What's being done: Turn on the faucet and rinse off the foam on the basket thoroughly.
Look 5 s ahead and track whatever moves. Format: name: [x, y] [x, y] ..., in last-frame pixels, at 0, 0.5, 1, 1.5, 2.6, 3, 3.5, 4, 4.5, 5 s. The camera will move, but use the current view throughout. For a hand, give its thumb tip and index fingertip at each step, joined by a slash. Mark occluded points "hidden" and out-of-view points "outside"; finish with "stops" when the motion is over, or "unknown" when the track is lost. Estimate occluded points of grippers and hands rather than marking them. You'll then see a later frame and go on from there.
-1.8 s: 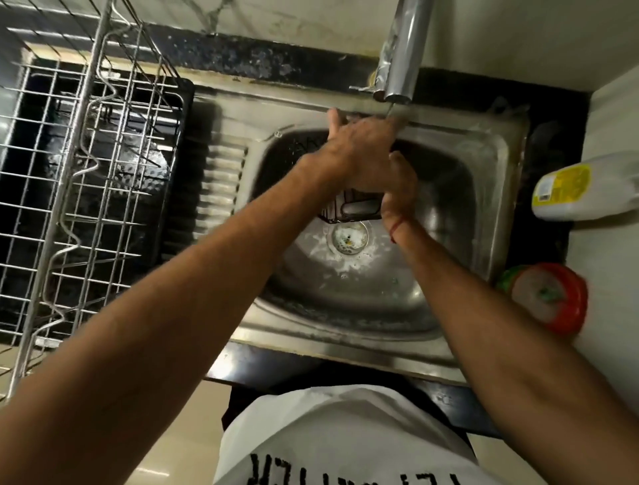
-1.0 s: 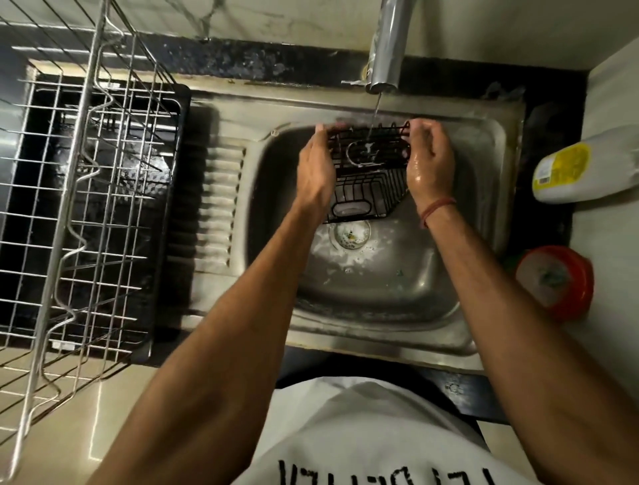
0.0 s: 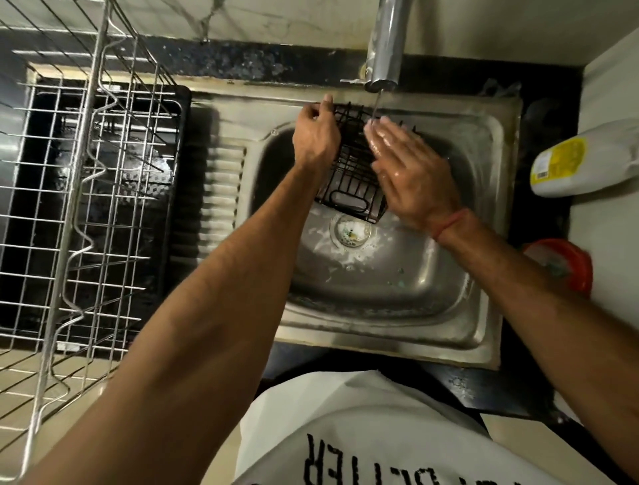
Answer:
black wire basket: [355, 162] [352, 159] [345, 164] [340, 184] [344, 180] [346, 182] [346, 177] [341, 175] [354, 183] [370, 170]
left hand: [327, 98]/[334, 114] [331, 102]/[336, 117] [306, 121]/[300, 128] [347, 179]/[339, 124] [359, 168]/[345, 120] [361, 165]/[347, 125] [360, 183]/[348, 132] [341, 168]/[335, 121] [368, 162]/[360, 110] [361, 169]/[350, 109]
right hand: [377, 161]/[374, 123] [383, 139]/[382, 90] [381, 160]/[379, 112] [359, 131]/[349, 128] [363, 174]/[373, 192] [363, 185]/[369, 199] [364, 173]/[366, 160] [364, 171]/[365, 183] [382, 148]/[366, 115] [398, 175]/[382, 120]

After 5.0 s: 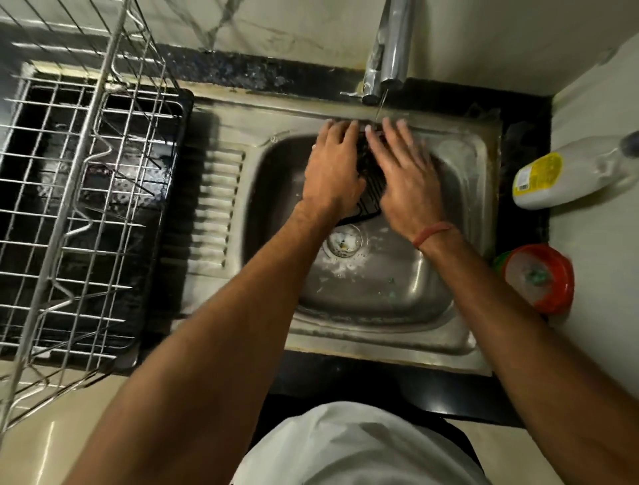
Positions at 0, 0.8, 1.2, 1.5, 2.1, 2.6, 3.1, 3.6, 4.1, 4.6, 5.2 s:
black wire basket: [367, 175] [379, 161] [374, 178] [366, 172] [356, 178] [356, 190] [348, 201] [348, 208] [330, 173] [334, 178] [358, 186]
left hand: [359, 174]/[350, 117] [365, 146]/[375, 110] [389, 162]/[393, 106] [345, 191]/[346, 137] [326, 183]/[308, 168] [341, 176]/[322, 163] [320, 159]/[318, 168] [335, 144]/[346, 141] [369, 129]/[372, 127] [326, 189]/[335, 120] [356, 176]/[375, 116]
right hand: [395, 179]/[380, 128] [396, 166]/[392, 126] [381, 120]/[400, 102] [389, 129]/[398, 124] [412, 151]/[400, 162] [402, 167]/[412, 157] [372, 179]/[372, 162] [373, 178]/[363, 148] [369, 136]/[363, 144] [370, 164]/[354, 118] [384, 132]/[383, 125]

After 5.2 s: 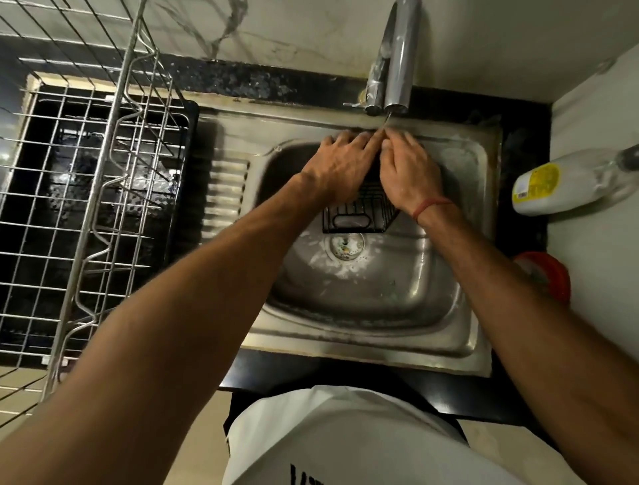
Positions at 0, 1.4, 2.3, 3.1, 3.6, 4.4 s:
black wire basket: [361, 195] [373, 187] [361, 186] [338, 201] [347, 187] [366, 190]
left hand: [359, 185]/[377, 126] [381, 146]/[386, 146] [335, 155]/[319, 143] [319, 184]/[293, 194] [336, 162]/[309, 165] [408, 157]/[393, 157]
right hand: [387, 143]/[385, 135] [425, 156]/[413, 167] [344, 133]/[355, 131] [383, 173]/[371, 176] [327, 152]/[331, 171] [376, 115]/[370, 136]

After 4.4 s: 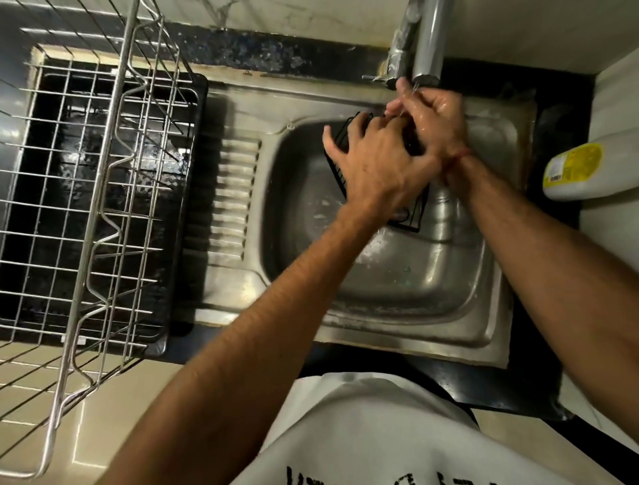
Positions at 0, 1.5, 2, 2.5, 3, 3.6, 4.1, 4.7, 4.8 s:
black wire basket: [384, 172] [387, 168] [372, 160] [381, 172] [383, 176] [378, 170] [389, 158] [383, 146] [385, 145]
left hand: [433, 136]/[415, 136] [367, 123]/[378, 145] [359, 138]/[321, 135] [359, 154]/[335, 137] [363, 149]/[339, 149] [350, 143]/[351, 147] [353, 131]/[360, 126] [364, 144]/[361, 158] [366, 145]/[374, 147]
right hand: [398, 89]/[390, 113] [380, 103]/[380, 99] [398, 131]/[409, 116] [437, 154]/[436, 143] [362, 187]/[375, 152] [372, 173]/[391, 140] [372, 144]/[392, 115] [404, 122]/[426, 100] [410, 122]/[429, 101]

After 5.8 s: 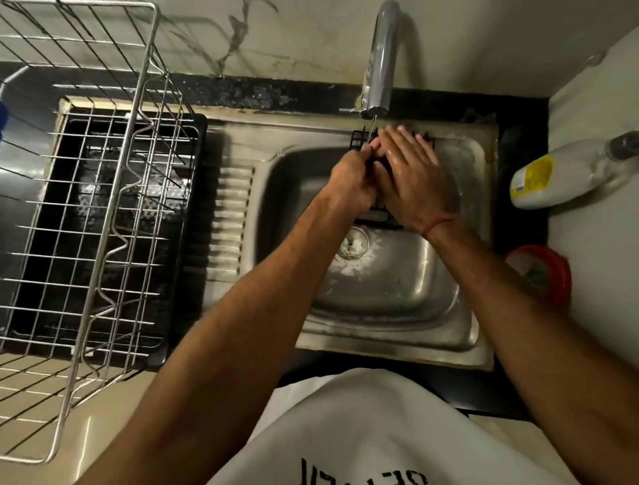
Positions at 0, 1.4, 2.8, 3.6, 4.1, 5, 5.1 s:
black wire basket: [381, 180] [373, 175] [352, 218] [348, 222] [362, 222] [338, 228] [343, 227]
left hand: [374, 153]/[392, 147] [357, 124]/[376, 136] [318, 215]/[316, 191] [314, 227]/[313, 199] [332, 227]/[329, 215] [322, 247]/[289, 242] [314, 221]/[280, 198]
right hand: [381, 159]/[387, 129] [389, 160]/[390, 128] [349, 171]/[323, 149] [383, 230]/[378, 214] [337, 214]/[356, 193] [327, 230]/[322, 203] [330, 232]/[323, 203]

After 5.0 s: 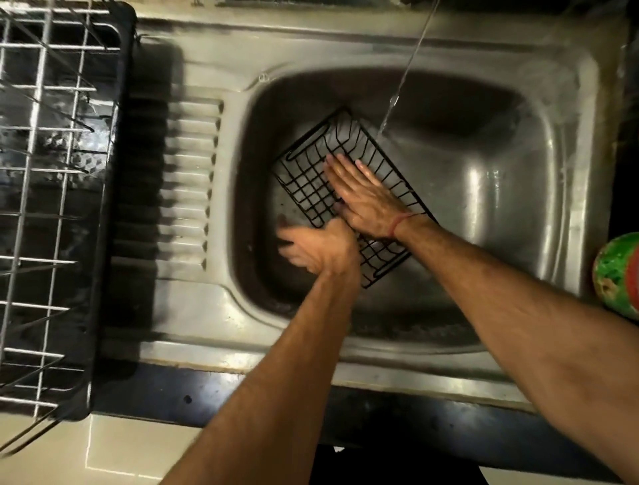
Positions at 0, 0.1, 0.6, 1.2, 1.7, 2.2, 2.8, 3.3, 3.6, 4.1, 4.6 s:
black wire basket: [351, 197] [359, 195] [375, 189] [360, 176] [353, 182] [355, 191] [355, 168] [348, 158] [344, 159] [383, 148] [437, 143]
left hand: [329, 224]/[283, 218] [317, 187]/[267, 153] [329, 117]/[328, 132] [284, 141]/[288, 146] [274, 169]/[267, 168] [280, 158]/[282, 171] [277, 157]/[284, 168] [283, 181]/[284, 184] [287, 174]/[287, 175] [315, 155]/[319, 157] [372, 125]/[384, 118]
right hand: [335, 200]/[328, 162] [339, 204]/[329, 162] [341, 194]/[328, 148] [364, 185]/[378, 151] [365, 191]/[379, 148] [381, 146]/[381, 139] [380, 126]/[383, 134] [436, 131]/[428, 137] [401, 131]/[404, 132] [366, 162]/[369, 111] [440, 148]/[469, 108]

